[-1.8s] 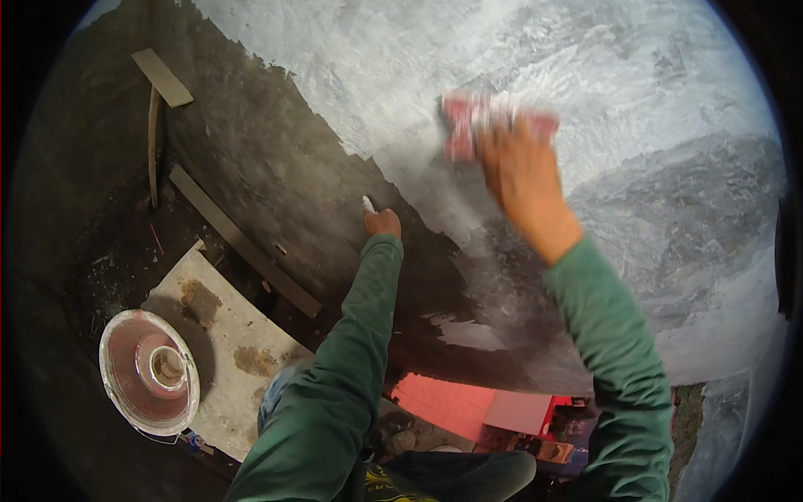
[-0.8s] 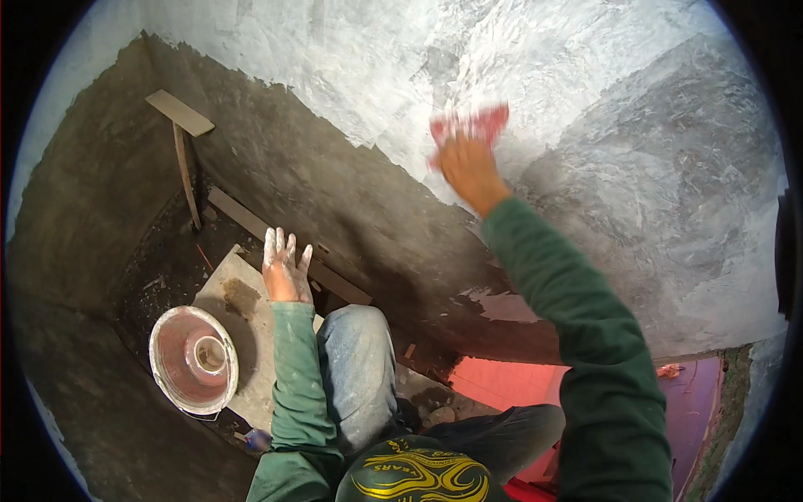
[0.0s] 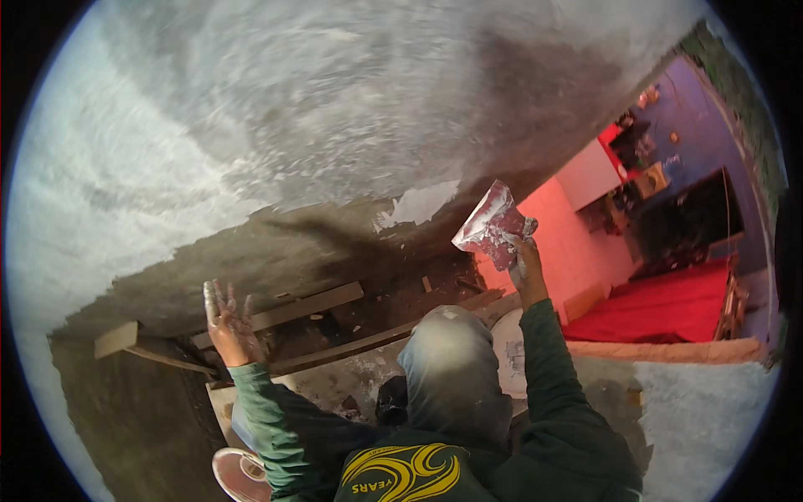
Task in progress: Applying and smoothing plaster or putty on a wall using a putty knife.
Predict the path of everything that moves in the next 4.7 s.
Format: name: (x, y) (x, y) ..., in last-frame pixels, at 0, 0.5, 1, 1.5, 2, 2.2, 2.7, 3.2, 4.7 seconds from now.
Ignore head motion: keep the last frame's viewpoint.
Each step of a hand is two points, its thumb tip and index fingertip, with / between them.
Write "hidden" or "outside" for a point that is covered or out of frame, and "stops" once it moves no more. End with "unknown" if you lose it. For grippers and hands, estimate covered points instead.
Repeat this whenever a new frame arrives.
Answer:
red plastic putty knife: (493, 226) (488, 169) (424, 188) (421, 111) (389, 114) (400, 100) hidden hidden hidden
left hand: (228, 306)/(209, 284) (293, 300)/(269, 275) (294, 311)/(269, 284) (305, 284)/(286, 263) (321, 262)/(305, 241) (314, 257)/(299, 236) (298, 284)/(273, 261) (297, 315)/(272, 295) (309, 324)/(282, 300)
right hand: (511, 234)/(508, 223) (488, 181)/(493, 175) (427, 206)/(438, 188) (424, 143)/(435, 127) (409, 145)/(414, 118) (411, 138)/(415, 118) unknown

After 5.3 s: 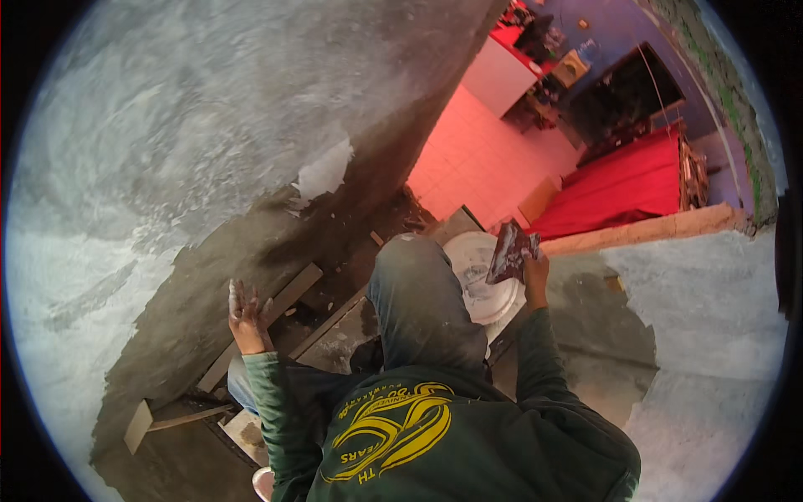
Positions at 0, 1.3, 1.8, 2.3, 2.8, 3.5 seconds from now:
red plastic putty knife: (509, 254) hidden hidden (454, 293) stops
plaster-stained pink bucket with a cup inside: (263, 483) (263, 483) (263, 483) (263, 483) (263, 483) (285, 460)
left hand: (250, 301)/(233, 283) outside outside outside/(346, 499) outside/(344, 499) (299, 498)/(306, 490)
right hand: (523, 252)/(525, 246) (415, 294)/(397, 285) (436, 309)/(417, 308) (464, 355)/(444, 350) (469, 383)/(450, 375) (479, 406)/(462, 393)

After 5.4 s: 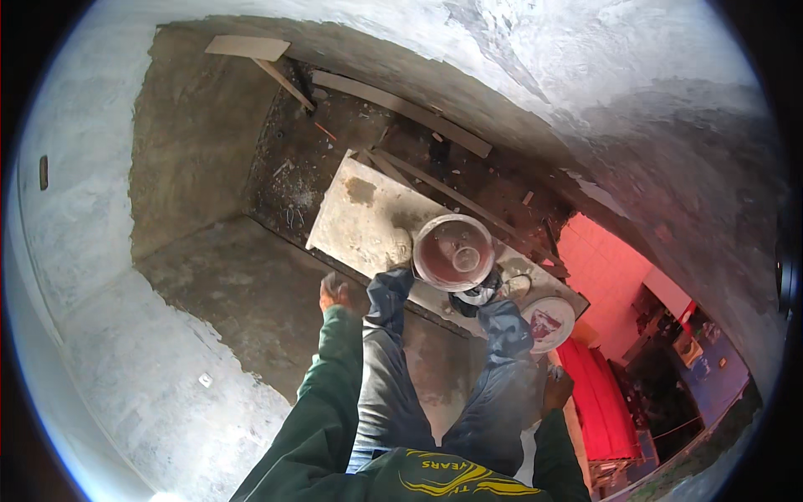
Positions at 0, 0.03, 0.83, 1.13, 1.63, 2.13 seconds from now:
left hand: (344, 287)/(333, 277) (345, 274)/(333, 263) (318, 299)/(310, 303) (300, 276)/(289, 270) (294, 264)/(279, 255) (300, 271)/(290, 256)
right hand: (554, 366)/(558, 370) (549, 369)/(554, 372) (530, 368)/(536, 362) (521, 396)/(540, 387) (506, 405)/(510, 397) (466, 407)/(473, 402)

